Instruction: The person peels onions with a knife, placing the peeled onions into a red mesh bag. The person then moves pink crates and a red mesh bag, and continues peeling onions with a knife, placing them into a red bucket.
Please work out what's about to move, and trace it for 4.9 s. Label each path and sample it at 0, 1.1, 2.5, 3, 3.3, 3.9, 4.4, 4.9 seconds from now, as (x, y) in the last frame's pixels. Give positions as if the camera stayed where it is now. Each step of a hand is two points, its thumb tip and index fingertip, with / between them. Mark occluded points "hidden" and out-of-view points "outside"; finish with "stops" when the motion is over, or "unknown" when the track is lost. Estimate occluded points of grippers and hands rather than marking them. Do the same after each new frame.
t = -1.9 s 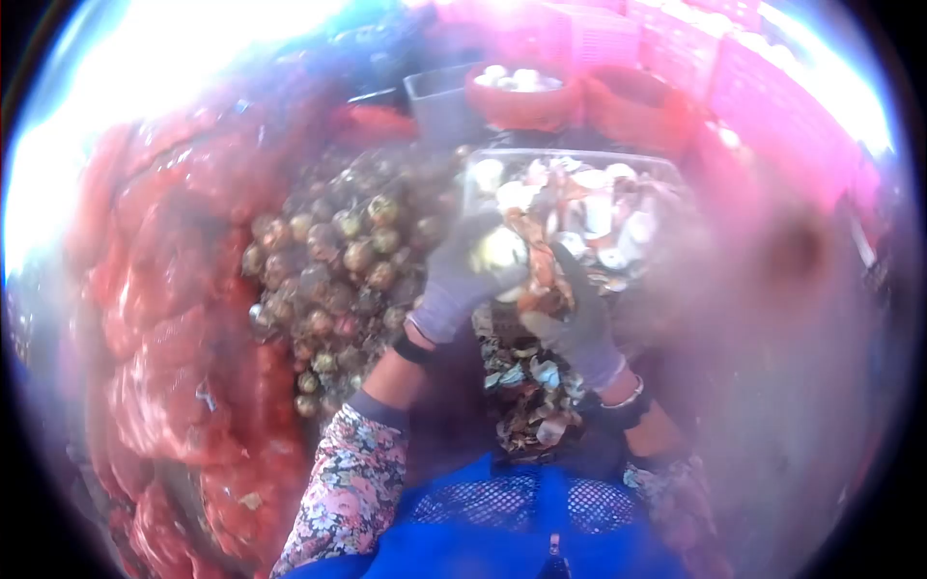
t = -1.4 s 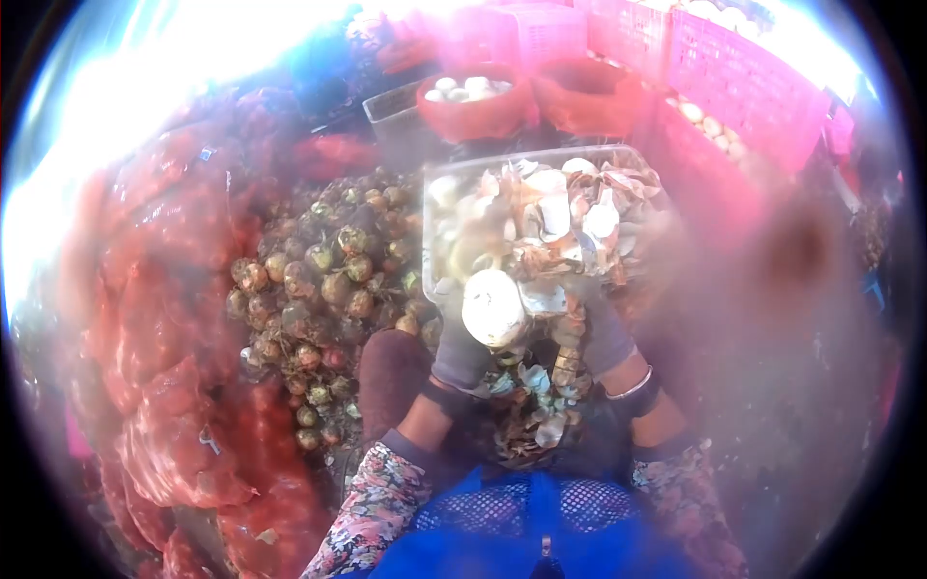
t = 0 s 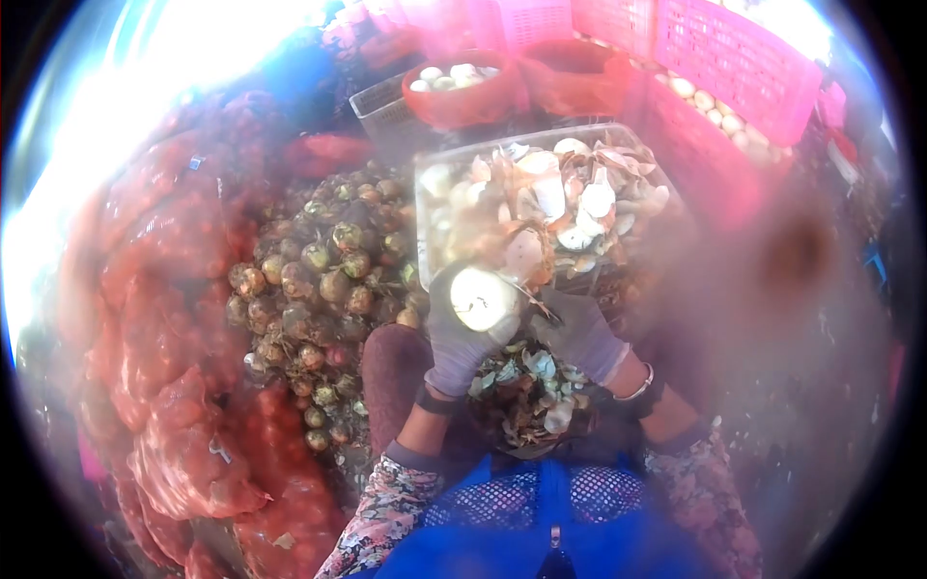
onion: (482, 298) (493, 314) (496, 330) (498, 318) (454, 298) (465, 287) (477, 308) (493, 320)
left hand: (514, 310)/(467, 267) (512, 324)/(486, 286) (477, 298)/(511, 302) (448, 305)/(511, 291) (407, 300)/(485, 268) (482, 308)/(474, 279) (508, 338)/(464, 272) (527, 333)/(469, 288)
right hand: (535, 321)/(532, 299) (540, 328)/(529, 315) (540, 322)/(540, 294) (633, 205)/(620, 212) (593, 222)/(608, 180) (504, 310)/(502, 263) (520, 316)/(503, 278) (499, 325)/(491, 307)

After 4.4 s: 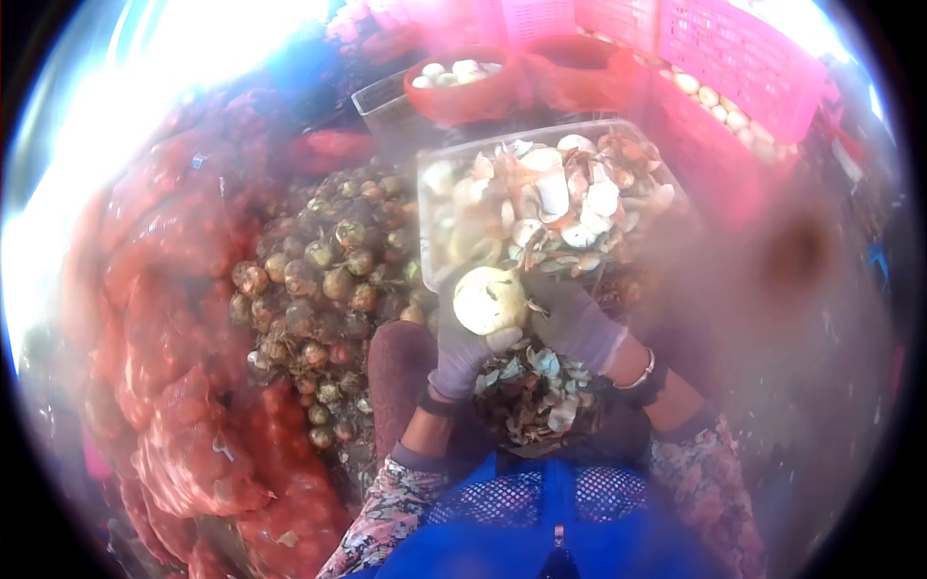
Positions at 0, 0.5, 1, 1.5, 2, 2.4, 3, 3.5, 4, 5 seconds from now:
onion: (490, 301) (505, 313) (519, 304) (529, 313) (528, 314) (569, 323) (486, 288) (499, 294) (513, 296) (518, 312)
small knife: (532, 304) hidden hidden hidden (577, 292) (586, 328) (557, 211) (542, 304) (560, 275) (579, 271)
left hand: (521, 331)/(475, 266) (538, 327)/(481, 282) (555, 326)/(516, 280) (586, 326)/(554, 279) (600, 328)/(576, 281) (564, 340)/(569, 303) (499, 308)/(472, 263) (527, 309)/(484, 269) (541, 317)/(499, 269) (538, 325)/(508, 281)
right hand: (531, 310)/(514, 271) (507, 319)/(499, 301) (503, 315)/(492, 285) (558, 337)/(547, 315) (570, 320)/(575, 275) (584, 335)/(582, 303) (553, 237)/(550, 186) (536, 298)/(521, 255) (556, 304)/(551, 295) (549, 303)/(540, 273)

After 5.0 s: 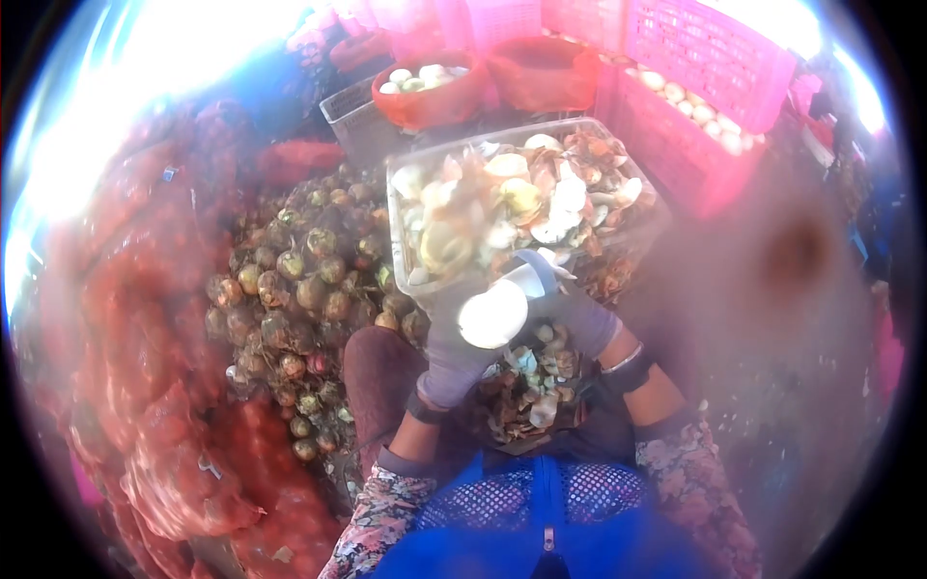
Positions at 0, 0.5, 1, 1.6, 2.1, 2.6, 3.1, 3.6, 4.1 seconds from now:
onion: (491, 314) (501, 302) (485, 309) (394, 290) (386, 289) (400, 289) (389, 189) (391, 75) hidden
small knife: (552, 269) hidden hidden hidden hidden (467, 208) hidden hidden hidden
left hand: (513, 327)/(479, 283) (513, 321)/(488, 283) (509, 330)/(481, 294) (395, 297)/(399, 273) (388, 315)/(380, 274) (400, 311)/(398, 285) (401, 201)/(395, 182) (346, 208)/(350, 204) (318, 365)/(320, 374)
right hand: (523, 303)/(512, 273) (521, 302)/(513, 286) (518, 304)/(522, 295) (508, 280)/(501, 261) (476, 206)/(480, 181) (498, 247)/(463, 200) (526, 244)/(486, 207) (501, 257)/(481, 212) (470, 254)/(451, 230)

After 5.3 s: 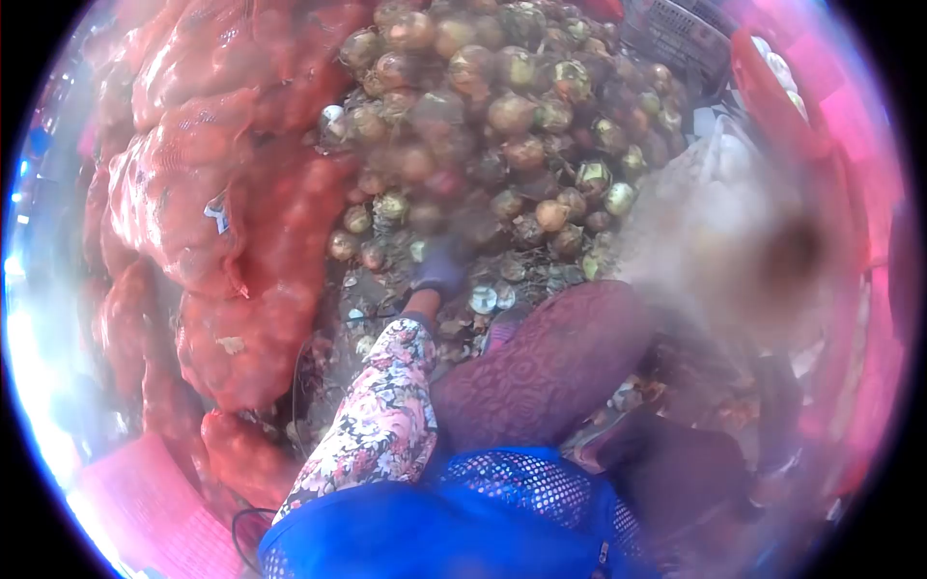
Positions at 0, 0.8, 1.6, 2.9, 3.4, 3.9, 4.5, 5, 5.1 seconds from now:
onion: (452, 236) (737, 293) (761, 347) (748, 387) (743, 398) (737, 387) (738, 363) (744, 359) (763, 374)
small knife: hidden (765, 341) (768, 375) (749, 347) (744, 359) (772, 390) (791, 382) (779, 385) (781, 379)
left hand: (466, 272)/(455, 236) (748, 304)/(749, 257) (752, 384)/(779, 301) (761, 384)/(759, 361) (759, 389)/(760, 356) (746, 400)/(747, 359) (751, 345)/(747, 337) (757, 349)/(752, 329) (776, 388)/(771, 326)
right hand: (773, 371)/(779, 328) (755, 369)/(761, 312) (757, 389)/(782, 348) (727, 393)/(762, 343) (736, 370)/(761, 337) (757, 404)/(778, 369) (800, 385)/(789, 372) (778, 400)/(748, 390) (776, 394)/(752, 380)

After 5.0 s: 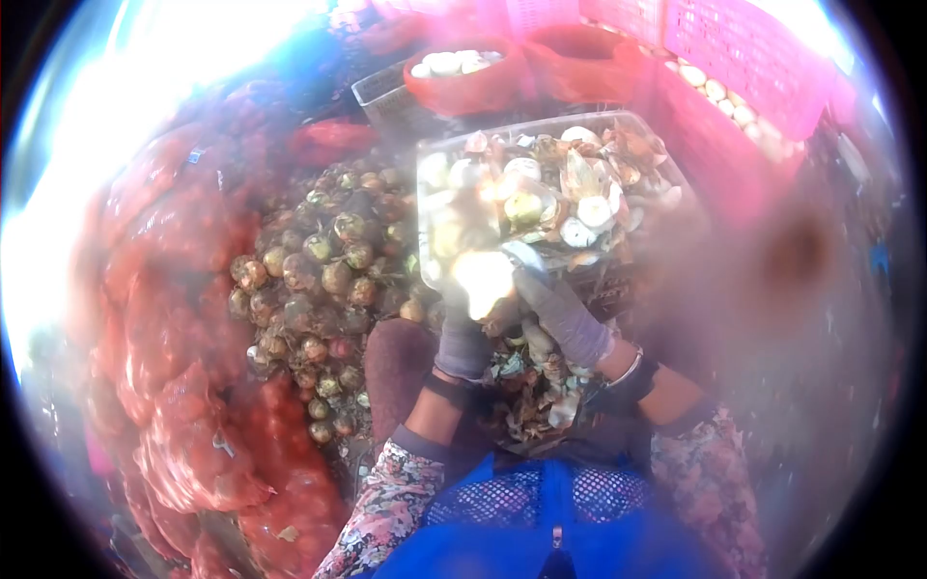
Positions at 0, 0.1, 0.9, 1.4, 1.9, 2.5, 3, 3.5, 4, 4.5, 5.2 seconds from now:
onion: (484, 285) (493, 277) (482, 287) (495, 294) (497, 302) (521, 310) (511, 293) (503, 293) (517, 300) (513, 296) (523, 298)
small knife: (524, 263) (536, 255) (520, 287) (518, 276) (515, 262) (548, 283) (532, 282) (519, 282) (561, 264) (544, 286) hidden
left hand: (443, 278)/(491, 256) (477, 280)/(483, 241) (516, 298)/(458, 257) (531, 298)/(480, 253) (467, 301)/(512, 277) (519, 316)/(521, 286) (526, 308)/(503, 275) (533, 307)/(501, 270) (535, 318)/(506, 268) (537, 312)/(506, 271) (532, 322)/(511, 275)
right hand: (520, 277)/(507, 299) (529, 272)/(515, 286) (515, 304)/(506, 251) (503, 293)/(495, 256) (513, 295)/(495, 265) (545, 297)/(545, 288) (591, 228)/(579, 207) (539, 294)/(518, 254) (553, 292)/(540, 258) (541, 291)/(524, 257) (545, 296)/(531, 268)

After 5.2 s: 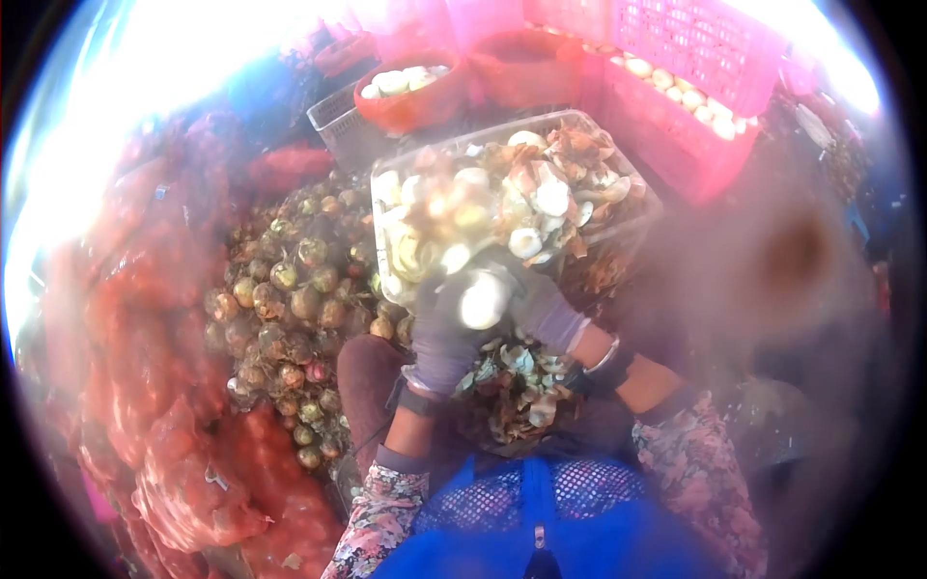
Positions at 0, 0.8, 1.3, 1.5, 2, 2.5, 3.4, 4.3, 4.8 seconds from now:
onion: (484, 298) (433, 301) (451, 308) (457, 312) (422, 329) (485, 358) (428, 319) (417, 332) (446, 335)
small knife: hidden hidden (480, 271) (474, 288) (523, 299) (515, 349) (475, 335) (486, 338) hidden
left hand: (496, 320)/(469, 276) (466, 310)/(420, 278) (464, 320)/(431, 287) (467, 332)/(444, 296) (447, 346)/(408, 304) (495, 380)/(474, 335) (425, 348)/(427, 297) (424, 361)/(405, 300) (422, 349)/(451, 308)
right hand: (506, 295)/(490, 270) (481, 305)/(472, 284) (481, 292)/(465, 256) (471, 301)/(454, 266) (511, 329)/(506, 273) (509, 357)/(480, 320) (497, 345)/(473, 311) (497, 350)/(486, 314) (479, 327)/(470, 301)

